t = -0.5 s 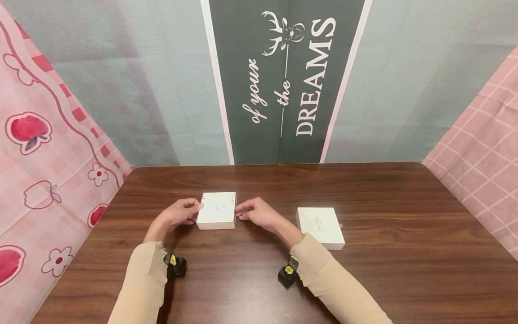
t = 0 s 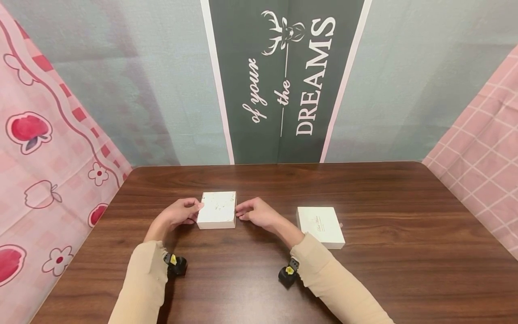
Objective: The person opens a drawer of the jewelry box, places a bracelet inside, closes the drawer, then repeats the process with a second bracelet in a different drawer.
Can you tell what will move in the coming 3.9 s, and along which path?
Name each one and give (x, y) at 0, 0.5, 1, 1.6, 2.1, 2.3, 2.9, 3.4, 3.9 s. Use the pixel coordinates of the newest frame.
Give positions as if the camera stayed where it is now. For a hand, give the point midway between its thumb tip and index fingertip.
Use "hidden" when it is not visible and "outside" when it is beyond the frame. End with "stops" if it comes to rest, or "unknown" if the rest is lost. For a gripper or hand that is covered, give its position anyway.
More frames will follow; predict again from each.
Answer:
right hand: (242, 217) (242, 217) (249, 211) (279, 196) (301, 189) (309, 188) (322, 188) (328, 188) unknown

